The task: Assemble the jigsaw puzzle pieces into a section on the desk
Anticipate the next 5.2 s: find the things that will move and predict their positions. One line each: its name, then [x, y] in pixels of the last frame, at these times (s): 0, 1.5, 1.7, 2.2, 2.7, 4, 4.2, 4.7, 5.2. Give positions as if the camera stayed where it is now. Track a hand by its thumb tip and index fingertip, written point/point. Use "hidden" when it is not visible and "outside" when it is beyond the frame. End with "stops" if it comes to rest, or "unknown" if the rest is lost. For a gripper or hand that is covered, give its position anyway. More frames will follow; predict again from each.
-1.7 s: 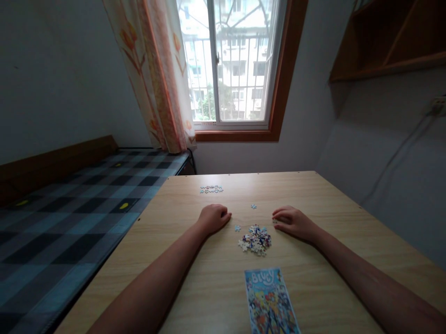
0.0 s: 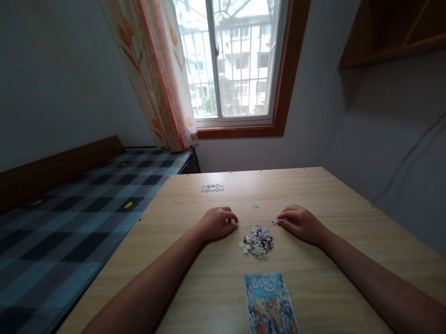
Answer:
light blue puzzle piece: [236, 225] [200, 195] [202, 194] stops
left hand: [234, 225]/[237, 224] [200, 199]/[201, 197] [202, 200]/[204, 199] [200, 198]/[202, 196] [199, 201]/[203, 199] [203, 197]/[203, 192] [214, 199]/[212, 205] [243, 241]/[236, 238] [246, 242]/[251, 237]

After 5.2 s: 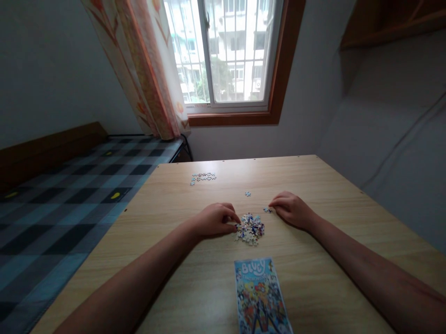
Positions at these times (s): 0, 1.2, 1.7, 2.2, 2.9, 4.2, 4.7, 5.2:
reddish puzzle piece: hidden hidden hidden hidden hidden [263, 227] [256, 215] [215, 195]
white and navy puzzle piece: [238, 225] [234, 215] stops
dark blue puzzle piece: hidden hidden hidden hidden [264, 216] [274, 224] stops
left hand: [237, 230]/[241, 225] [233, 216]/[235, 211] [233, 214]/[235, 211] [233, 214]/[235, 212] [233, 215]/[235, 213] [233, 215]/[235, 214] [256, 218]/[252, 217] [213, 198]/[218, 198]
right hand: [276, 207]/[270, 209] [264, 218]/[257, 217] [261, 224]/[255, 222] [262, 224]/[253, 219] [266, 215]/[268, 219] [265, 229]/[269, 230] [258, 215]/[261, 221] [279, 198]/[279, 202]

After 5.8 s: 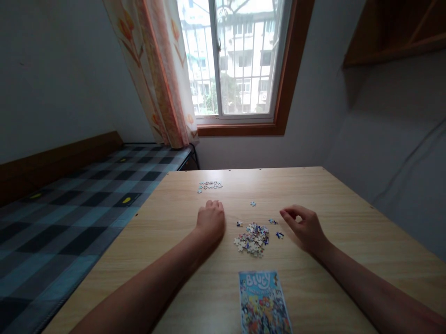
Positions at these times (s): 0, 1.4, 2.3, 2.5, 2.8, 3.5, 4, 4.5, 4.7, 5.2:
left hand: [219, 213]/[220, 208] [224, 210]/[215, 199] [219, 207]/[211, 195] stops
right hand: [282, 212]/[282, 217] [278, 217]/[279, 221] stops

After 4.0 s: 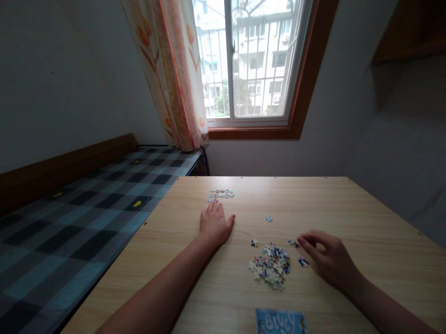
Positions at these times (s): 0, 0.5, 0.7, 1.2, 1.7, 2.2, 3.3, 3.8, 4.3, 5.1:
pale purple puzzle piece: hidden hidden hidden hidden hidden hidden hidden hidden [294, 265] [224, 213]
left hand: [232, 215]/[221, 204] [232, 215]/[221, 204] [232, 214]/[221, 204] [232, 214]/[221, 204] [232, 215]/[220, 204] [232, 214]/[221, 204] [252, 241]/[256, 243] [256, 249]/[259, 250] [285, 259]/[284, 263] [222, 210]/[219, 211]
right hand: [299, 241]/[299, 246] [300, 241]/[299, 246] [299, 241]/[299, 245] [299, 241]/[299, 246] [300, 240]/[300, 245] [300, 239]/[300, 244] [290, 256]/[280, 245] [290, 251]/[288, 243] [287, 264]/[287, 254] [292, 249]/[285, 234]

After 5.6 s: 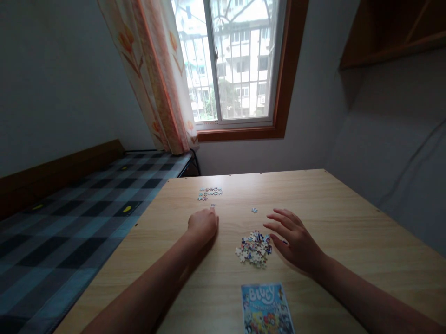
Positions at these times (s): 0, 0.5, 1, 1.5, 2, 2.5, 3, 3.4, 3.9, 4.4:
pale purple puzzle piece: [213, 206] [210, 198] stops
left hand: [215, 216]/[212, 213] [217, 207]/[211, 204] [217, 207]/[210, 204] [217, 207]/[211, 203] [217, 207]/[210, 201] [219, 207]/[213, 200] [242, 237]/[231, 239] [242, 238]/[230, 240] [243, 238]/[230, 239] [237, 225]/[231, 231]
right hand: [274, 233]/[265, 227] [272, 235]/[263, 234] [272, 235]/[264, 236] [272, 235]/[264, 234] [272, 235]/[263, 234] [275, 233]/[265, 232] [270, 239]/[261, 231] [273, 238]/[264, 234] [273, 237]/[269, 234] [273, 235]/[267, 232]

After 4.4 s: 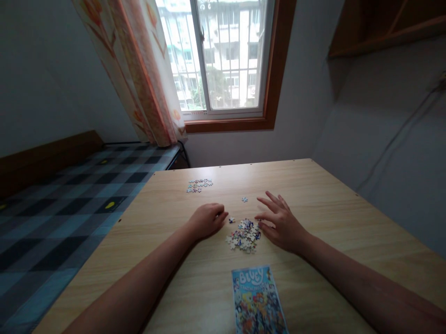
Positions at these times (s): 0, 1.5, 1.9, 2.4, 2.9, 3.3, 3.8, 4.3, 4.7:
left hand: [226, 215]/[221, 221] [227, 215]/[229, 216] [233, 225]/[236, 225] [234, 227]/[237, 226] [238, 235]/[240, 233] [234, 222]/[232, 223] [227, 212]/[229, 210] [227, 219]/[231, 219] [233, 225]/[238, 226]
right hand: [261, 223]/[256, 220] [267, 228]/[267, 230] [262, 230]/[254, 224] [258, 227]/[254, 224] [259, 227]/[253, 223] [262, 221]/[257, 221] [263, 221]/[258, 221] [260, 227]/[252, 225] [260, 225]/[256, 226]

